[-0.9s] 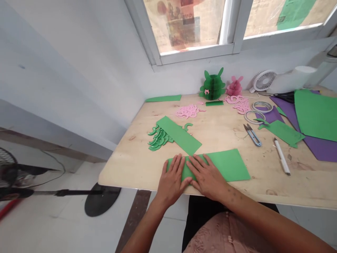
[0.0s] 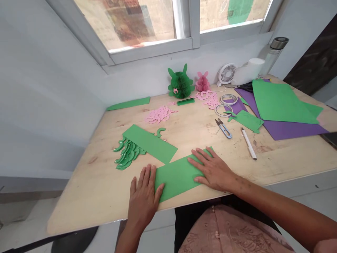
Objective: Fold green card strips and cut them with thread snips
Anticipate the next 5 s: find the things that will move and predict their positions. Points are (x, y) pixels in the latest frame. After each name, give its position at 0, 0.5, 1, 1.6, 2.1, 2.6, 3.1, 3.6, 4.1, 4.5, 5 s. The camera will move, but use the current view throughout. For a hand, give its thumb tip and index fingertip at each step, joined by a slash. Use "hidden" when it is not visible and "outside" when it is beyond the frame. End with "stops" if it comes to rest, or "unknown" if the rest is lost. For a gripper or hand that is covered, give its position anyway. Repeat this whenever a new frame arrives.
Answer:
wide folded green card strip: (180, 176) (187, 174) (184, 174) (183, 173) (182, 173) (181, 176) (186, 171) (208, 170) (209, 171) (209, 175) (206, 176)
left hand: (161, 186)/(154, 168) (159, 185)/(154, 166) (151, 182)/(148, 165) (146, 181)/(146, 174) (144, 182)/(144, 173) (142, 178)/(145, 178) (148, 166)/(147, 168) (172, 158)/(169, 162) (170, 158)/(170, 161) (169, 158)/(170, 162) (166, 157)/(168, 164)
right hand: (194, 181)/(188, 161) (217, 164)/(213, 146) (194, 175)/(186, 162) (194, 174)/(187, 162) (194, 175)/(187, 162) (194, 173)/(187, 162) (194, 168)/(186, 156) (181, 160)/(177, 155) (180, 156)/(179, 158) (177, 157)/(180, 159) (175, 158)/(174, 162)

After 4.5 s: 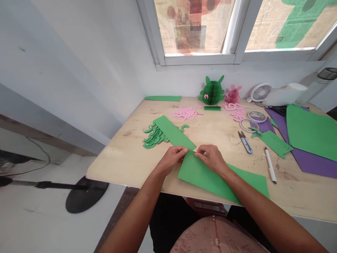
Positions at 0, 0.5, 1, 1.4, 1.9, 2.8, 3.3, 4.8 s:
left hand: (191, 150)/(190, 155) (188, 149)/(186, 157) (173, 174)/(184, 171) (179, 183)/(188, 174) unknown
right hand: (196, 153)/(197, 156) (196, 153)/(192, 156) (194, 172)/(189, 175) (198, 160)/(194, 161) (200, 187)/(192, 180) (199, 195)/(189, 183) (195, 195)/(186, 182) (195, 199)/(185, 190)

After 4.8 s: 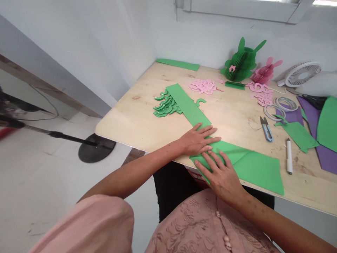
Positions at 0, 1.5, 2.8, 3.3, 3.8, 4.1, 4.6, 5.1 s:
wide folded green card strip: (240, 165) (240, 165) (236, 161) (235, 160) (232, 156) (225, 153) (219, 153) (217, 143)
left hand: (211, 148)/(219, 139) (211, 151)/(218, 138) (205, 143)/(212, 132) (205, 143)/(212, 132) (201, 137)/(205, 126) (194, 137)/(198, 126) (183, 135)/(189, 126) (189, 134)/(193, 123)
right hand: (204, 173)/(196, 163) (207, 179)/(197, 168) (207, 167)/(199, 154) (207, 166)/(199, 153) (208, 153)/(196, 145) (198, 152)/(188, 146) (188, 145)/(183, 146) (199, 147)/(194, 145)

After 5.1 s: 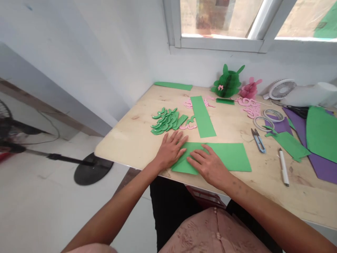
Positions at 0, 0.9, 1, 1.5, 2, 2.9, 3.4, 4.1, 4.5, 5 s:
left hand: (185, 150)/(188, 138) (191, 158)/(200, 149) stops
right hand: (194, 163)/(189, 161) (198, 177)/(186, 167) (199, 177)/(186, 168) (197, 178)/(186, 168) (196, 181)/(186, 171) (199, 185)/(187, 175) (201, 181)/(193, 170) (201, 184)/(192, 171) stops

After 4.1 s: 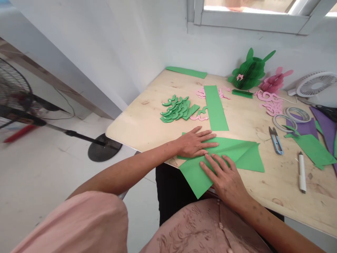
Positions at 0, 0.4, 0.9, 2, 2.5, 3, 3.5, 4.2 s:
wide folded green card strip: (222, 154) (222, 154) (222, 155) (221, 157) (223, 158) (223, 159) (224, 159) (223, 162)
right hand: (208, 178)/(201, 164) (208, 179)/(201, 165) (211, 178)/(201, 166) (214, 186)/(205, 174) (217, 184)/(206, 172) (220, 184)/(211, 175) (220, 183)/(210, 169) (219, 189)/(209, 175)

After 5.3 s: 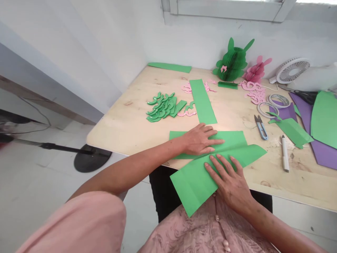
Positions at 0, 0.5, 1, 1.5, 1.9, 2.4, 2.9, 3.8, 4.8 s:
right hand: (215, 179)/(205, 166) (215, 179)/(205, 166) (217, 180)/(206, 167) (217, 186)/(207, 171) (221, 180)/(212, 165) (222, 184)/(212, 173) (219, 179)/(207, 166) (224, 179)/(210, 167) (227, 182)/(212, 170)

